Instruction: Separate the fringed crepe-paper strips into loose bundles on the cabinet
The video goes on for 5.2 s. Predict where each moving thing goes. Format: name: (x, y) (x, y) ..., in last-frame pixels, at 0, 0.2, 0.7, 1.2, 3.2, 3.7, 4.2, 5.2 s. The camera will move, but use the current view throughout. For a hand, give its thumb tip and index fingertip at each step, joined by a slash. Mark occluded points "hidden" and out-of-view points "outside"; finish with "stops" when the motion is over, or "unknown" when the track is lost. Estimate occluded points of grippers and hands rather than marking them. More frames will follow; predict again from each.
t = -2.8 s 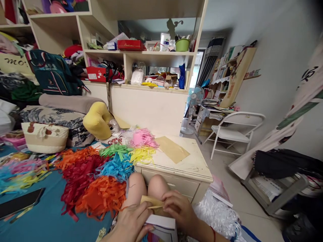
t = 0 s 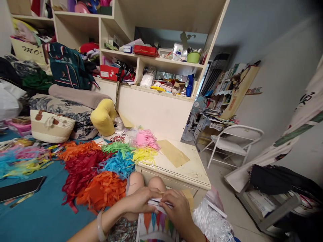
small brown paper envelope: (187, 198) (181, 197) (185, 197) (186, 195) (182, 142) (166, 134) stops
stack of pink fringed paper: (146, 140) (146, 140) (146, 140) (146, 140) (146, 140) (146, 140) (146, 139) (147, 150)
left hand: (160, 216)/(166, 205) (160, 214)/(164, 206) (162, 213)/(166, 207) (162, 214)/(167, 205) (171, 144)/(170, 143) (137, 143)/(137, 142) (138, 142)/(136, 141) (149, 138)/(148, 137)
right hand: (160, 198)/(162, 204) (163, 207)/(159, 209) (161, 200)/(164, 202) (167, 203)/(164, 204) unknown

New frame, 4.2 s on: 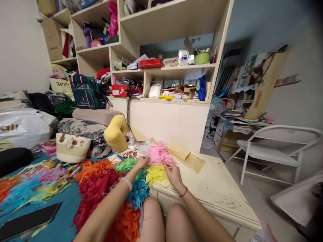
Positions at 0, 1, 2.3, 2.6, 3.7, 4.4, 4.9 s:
stack of pink fringed paper: (159, 154) (161, 168) (162, 175) (162, 174) (164, 168) (183, 174) (178, 172)
left hand: (150, 158)/(149, 157) (162, 153)/(161, 152) (161, 165)/(159, 164) (159, 164)/(159, 161) (155, 158)/(153, 154) (171, 160)/(169, 156) (168, 158)/(168, 157)
right hand: (163, 165)/(163, 164) (162, 165)/(162, 164) (160, 163)/(161, 164) (160, 163)/(160, 161) (164, 141)/(165, 140) unknown

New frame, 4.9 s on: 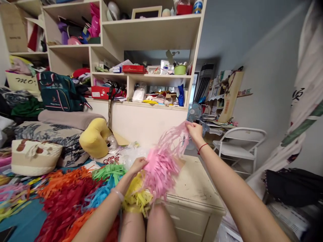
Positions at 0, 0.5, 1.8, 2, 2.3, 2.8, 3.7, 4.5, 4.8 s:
stack of pink fringed paper: (159, 172) (145, 180) (142, 180) stops
pink fringed paper sheet: (175, 139) (184, 158) outside outside outside (179, 238) outside (181, 237) (192, 241)
left hand: (150, 160)/(150, 159) (153, 161)/(146, 149) (157, 231)/(164, 241) (156, 226)/(158, 241) (161, 236)/outside outside outside/(166, 238) (157, 224)/(160, 226) outside/(152, 219)
right hand: (185, 123)/(185, 125) (184, 142)/(186, 144) outside outside outside/(180, 218) (187, 241)/(196, 239) outside (194, 240)/outside (211, 240)/(222, 240)

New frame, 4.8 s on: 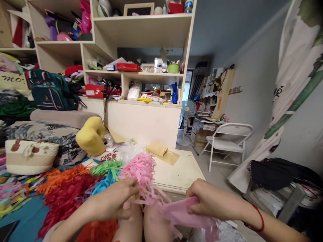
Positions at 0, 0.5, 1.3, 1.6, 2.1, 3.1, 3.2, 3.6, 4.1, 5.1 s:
pink fringed paper sheet: (179, 212) (178, 215) (177, 223) (172, 219) (181, 217) (177, 219) (178, 223) (174, 214) (178, 223) (180, 223)
left hand: (140, 218)/(147, 200) (172, 213)/(169, 221) (155, 215)/(160, 235) (160, 233)/(173, 206) (178, 220)/(171, 234) (162, 222)/(167, 235) (164, 223)/(170, 233) (170, 213)/(171, 218) (167, 225)/(172, 223) (184, 229)/(178, 229)
right hand: (194, 211)/(202, 209) (188, 215)/(184, 213) (213, 232)/outside (193, 228)/(199, 241) (184, 225)/(181, 219) (202, 241)/(190, 233) outside/(178, 221) (179, 216)/(174, 225) (196, 235)/(188, 233) (189, 225)/(180, 222)

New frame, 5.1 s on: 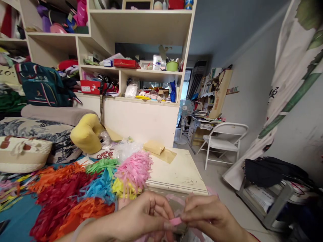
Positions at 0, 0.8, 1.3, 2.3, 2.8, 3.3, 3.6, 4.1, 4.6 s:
pink fringed paper sheet: (175, 221) (153, 187) (154, 179) (133, 161) (137, 159) (141, 157) (144, 155) (156, 158) (160, 161)
left hand: (179, 227)/(173, 227) (151, 177)/(152, 179) (153, 174)/(154, 179) (137, 157)/(137, 160) unknown
right hand: (184, 223)/(175, 220) (154, 171)/(153, 186) (158, 175)/(159, 180) (130, 148)/(130, 151) (118, 159)/(118, 158) (126, 147)/(126, 147) (145, 151)/(145, 151) (156, 153)/(157, 153) (160, 156)/(161, 157)

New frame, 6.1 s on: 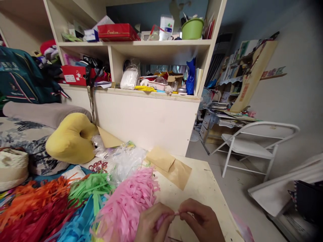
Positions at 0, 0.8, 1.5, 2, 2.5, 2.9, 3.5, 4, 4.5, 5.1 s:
stack of pink fringed paper: (128, 204) (128, 204) (131, 209) (130, 207) (131, 209) (132, 209) (134, 207) (126, 201) (126, 207) (126, 207)
pink fringed paper sheet: (173, 215) (183, 214) (182, 190) stops
pink fringed paper sheet: hidden hidden hidden hidden hidden (128, 188) (135, 177) (159, 154) (175, 166) (182, 207)
left hand: (171, 215)/(174, 219) (176, 217)/(181, 218) (116, 192)/(118, 196) (118, 190)/(121, 198) (118, 191)/(123, 194) (121, 191)/(127, 185) (115, 188)/(119, 189) (104, 190)/(107, 182) (157, 164)/(164, 165) (153, 211)/(170, 179)
right hand: (178, 212)/(179, 216) (191, 204)/(191, 214) (120, 199)/(118, 184) (128, 191)/(121, 191) (132, 188)/(130, 194) (133, 185)/(127, 186) (134, 161)/(136, 164) (166, 140)/(165, 141) (196, 164)/(183, 157) (204, 196)/(196, 201)

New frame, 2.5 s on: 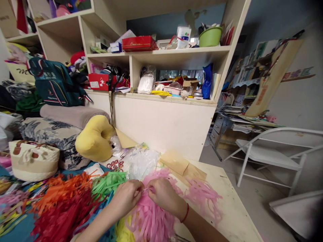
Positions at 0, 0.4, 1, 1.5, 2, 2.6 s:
stack of pink fringed paper: (153, 210) (154, 210) (156, 208) (146, 201) (154, 206) (154, 206)
pink fringed paper sheet: hidden (147, 189) (153, 179) (175, 158) (198, 171) (213, 212)
left hand: (139, 192)/(143, 195) (141, 192)/(145, 187) (136, 188)/(139, 189) (126, 189)/(127, 181) (180, 168)/(186, 169) (184, 212)/(196, 183)
right hand: (152, 190)/(150, 196) (152, 187)/(146, 187) (152, 164)/(153, 166) (183, 145)/(181, 146) (220, 170)/(205, 162) (234, 203)/(228, 207)

